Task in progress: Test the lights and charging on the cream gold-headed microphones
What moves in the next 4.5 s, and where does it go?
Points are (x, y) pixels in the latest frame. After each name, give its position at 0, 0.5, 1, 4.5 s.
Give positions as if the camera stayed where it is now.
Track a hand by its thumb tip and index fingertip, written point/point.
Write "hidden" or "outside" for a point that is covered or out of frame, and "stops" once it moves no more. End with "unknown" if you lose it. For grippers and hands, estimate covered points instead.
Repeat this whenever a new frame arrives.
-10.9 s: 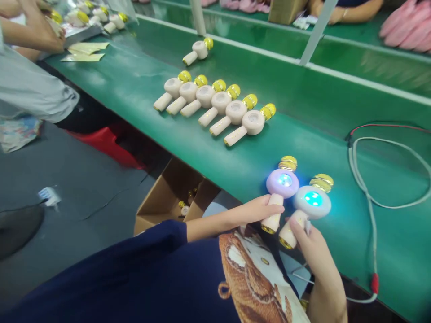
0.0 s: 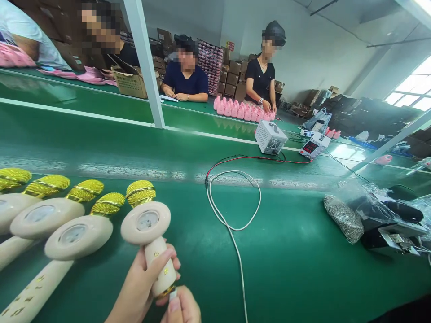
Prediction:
cream gold-headed microphone: (149, 235) (156, 232) (168, 219) (64, 195)
left hand: (181, 247)/(168, 243) (184, 248)/(169, 246) (188, 233)/(181, 227) (97, 234)/(136, 222)

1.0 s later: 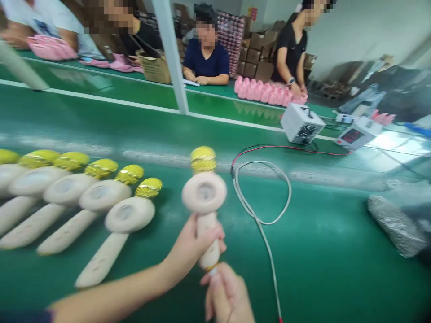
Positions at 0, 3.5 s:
cream gold-headed microphone: (205, 206) (120, 185)
left hand: (227, 224)/(217, 215) (158, 235)/(186, 215)

